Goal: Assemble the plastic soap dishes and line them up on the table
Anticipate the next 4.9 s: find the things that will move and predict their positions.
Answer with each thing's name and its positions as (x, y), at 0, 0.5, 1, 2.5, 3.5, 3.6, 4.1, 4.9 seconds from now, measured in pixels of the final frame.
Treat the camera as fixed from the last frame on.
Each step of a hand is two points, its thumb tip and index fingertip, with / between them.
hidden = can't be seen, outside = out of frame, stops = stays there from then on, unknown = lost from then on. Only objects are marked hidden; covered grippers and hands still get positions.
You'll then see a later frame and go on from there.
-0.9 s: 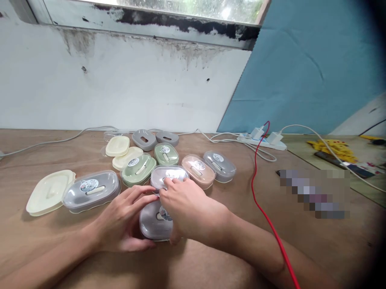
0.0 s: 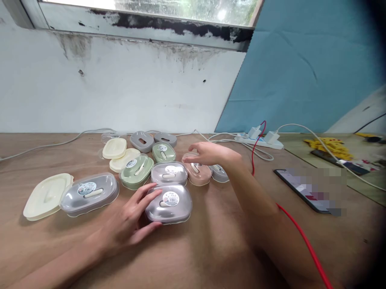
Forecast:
gray soap dish with cream base: (169, 206) (165, 199) (156, 202) (174, 170) (184, 169) stops
clear lid with sticker: (169, 201) (166, 195) (158, 196) (176, 167) (186, 166) stops
cream soap dish base: (115, 149) (115, 149) (115, 149) (166, 203) (159, 210) (158, 209) (150, 214) (160, 200)
gray slotted soap tray: (142, 140) (142, 140) (142, 140) (142, 140) (127, 139) (126, 139) (128, 137) (160, 168)
left hand: (156, 219)/(163, 191) (153, 213)/(158, 188) (148, 214)/(151, 188) (149, 221)/(158, 200) (147, 227)/(158, 207) (147, 226)/(158, 207) (150, 227)/(163, 200) (151, 215)/(149, 187)
right hand: (184, 161)/(189, 154) (184, 159)/(184, 154) (162, 215)/(152, 188) (186, 173)/(172, 159) (138, 148)/(129, 142) (136, 146)/(130, 143) (123, 148)/(127, 141) (173, 174)/(169, 172)

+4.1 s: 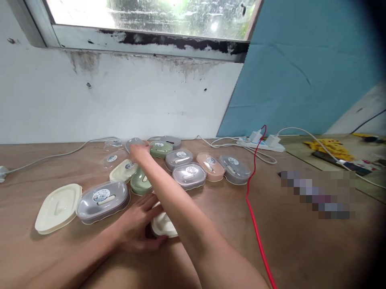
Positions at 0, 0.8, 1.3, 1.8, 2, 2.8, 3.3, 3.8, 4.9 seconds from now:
cream soap dish base: (164, 224) (173, 209) (172, 222) hidden hidden hidden hidden hidden hidden
gray slotted soap tray: (134, 145) (173, 177) (175, 202) (173, 211) (172, 213) (172, 220) (166, 214) (164, 209) (165, 210)
clear lid with sticker: (127, 167) (127, 167) (127, 167) (127, 167) (127, 167) (127, 167) (127, 167) (131, 171) (173, 196)
left hand: (162, 237)/(175, 209) (162, 225)/(159, 195) (158, 227)/(162, 184) (158, 231)/(169, 196) (157, 232)/(169, 197) (159, 241)/(171, 203) (134, 180)/(134, 169) (136, 182)/(136, 173) (165, 226)/(162, 185)
right hand: (129, 156)/(132, 149) (183, 182)/(179, 179) (188, 222)/(178, 198) (184, 237)/(170, 202) (179, 233)/(169, 202) (180, 248)/(166, 206) (177, 236)/(166, 202) (173, 228)/(165, 201) (186, 211)/(187, 197)

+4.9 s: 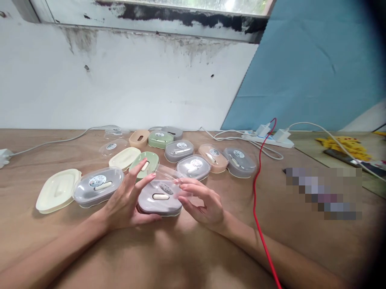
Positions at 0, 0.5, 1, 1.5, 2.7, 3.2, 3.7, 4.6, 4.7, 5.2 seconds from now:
gray slotted soap tray: (160, 198) (161, 195) (160, 198) (160, 200) (163, 191) (161, 188) (160, 185) (160, 180) (160, 180) (157, 174)
clear lid with sticker: (163, 183) (162, 189) (161, 193) (162, 195) (165, 187) (162, 183) (162, 180) (161, 175) (161, 175) (158, 168)
cream soap dish base: (59, 190) (59, 190) (59, 190) (59, 190) (59, 190) (57, 193) (111, 187) (162, 216) stops
pink slotted soap tray: (139, 139) (139, 139) (139, 139) (139, 139) (139, 139) (139, 139) (139, 139) (143, 136) (144, 136) (140, 125)
left hand: (160, 214)/(157, 174) (157, 206)/(158, 170) (159, 217)/(160, 179) (157, 219)/(159, 182) (116, 159)/(111, 160) (84, 170)/(71, 165) (119, 194)/(123, 156) (156, 145)/(154, 142) (151, 138)/(141, 130) (143, 128)/(131, 123)
right hand: (181, 200)/(182, 187) (171, 204)/(176, 169) (168, 217)/(173, 180) (169, 217)/(167, 180) (170, 206)/(160, 189) (169, 203)/(161, 187) (173, 195)/(161, 183) (175, 197)/(174, 187) (172, 202)/(172, 192) (165, 216)/(164, 182)

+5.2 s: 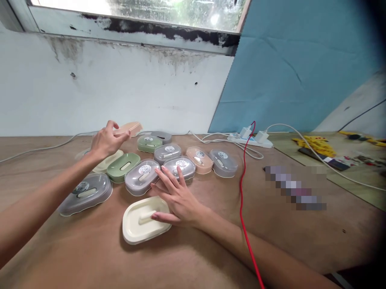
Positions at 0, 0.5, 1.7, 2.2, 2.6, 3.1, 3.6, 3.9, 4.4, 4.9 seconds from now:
pink slotted soap tray: (127, 130) (146, 206) (150, 207) (149, 208) (148, 205) (148, 206) (149, 206) (148, 208) stops
clear lid with sticker: (85, 154) (85, 154) (85, 154) (85, 154) (85, 154) (85, 154) (78, 155) (81, 153) (85, 143) (138, 201)
left hand: (130, 133)/(118, 128) (130, 231)/(130, 205) (137, 227)/(143, 199) (137, 226)/(141, 204) (135, 221)/(133, 190) (100, 166)/(103, 169) (94, 152)/(95, 153) (98, 151)/(88, 151) (96, 148)/(83, 145) (138, 215)/(140, 197)
right hand: (150, 219)/(150, 186) (157, 231)/(158, 170) (160, 226)/(146, 198) (156, 234)/(144, 193) (155, 226)/(145, 193) (157, 223)/(147, 192) (156, 224)/(147, 191) (157, 231)/(145, 193) (155, 231)/(145, 192) (158, 226)/(161, 180)

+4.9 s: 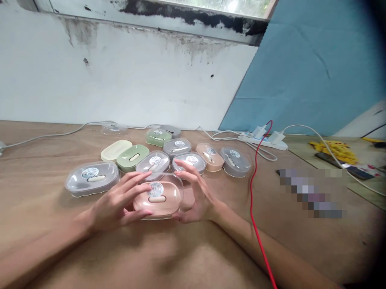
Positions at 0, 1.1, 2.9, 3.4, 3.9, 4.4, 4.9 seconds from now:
pink slotted soap tray: (158, 200) (155, 208) (162, 177) (161, 178) (162, 175) stops
clear lid with sticker: (158, 192) (154, 199) (161, 172) stops
cream soap dish base: (116, 150) (116, 150) (116, 150) (111, 149) (131, 137) (165, 212) (165, 208)
left hand: (149, 206)/(153, 188) (147, 225)/(155, 190) (118, 137)/(115, 132) (121, 148)/(113, 146) (133, 137)/(127, 140) (170, 211)/(166, 201) (173, 142)/(171, 143)
right hand: (169, 218)/(175, 174) (163, 229)/(152, 189) (171, 189)/(164, 176) (170, 189)/(163, 176) (178, 183)/(172, 166) (187, 183)/(179, 164) (184, 184)/(182, 163)

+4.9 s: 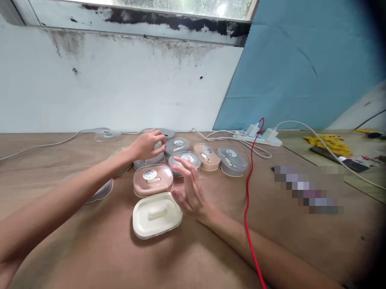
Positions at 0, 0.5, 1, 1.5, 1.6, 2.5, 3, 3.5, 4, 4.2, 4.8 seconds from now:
cream soap dish base: (157, 214) (157, 214) (157, 214) (157, 214) (157, 214) (157, 214) (157, 233) (158, 236) (156, 237) (155, 238) hidden
gray slotted soap tray: (166, 133) (169, 134) (168, 135) (165, 121) (154, 146) (158, 211) (157, 211) (157, 215) (155, 215) (154, 216) (150, 217)
left hand: (165, 146)/(163, 147) (170, 138)/(169, 133) (169, 140)/(168, 136) (177, 133)/(177, 121) (170, 158)/(171, 145) (145, 241)/(147, 203) (139, 229)/(151, 199) (140, 230)/(153, 198) (144, 234)/(153, 199) (144, 235)/(153, 197) (142, 242)/(152, 199)
right hand: (173, 189)/(171, 168) (169, 190)/(164, 172) (163, 190)/(160, 173) (176, 185)/(178, 176) (177, 188)/(182, 183) (170, 236)/(161, 192) (168, 234)/(156, 193) (166, 247)/(148, 195) (164, 246)/(147, 195) (163, 247)/(147, 196) (162, 244)/(145, 193)

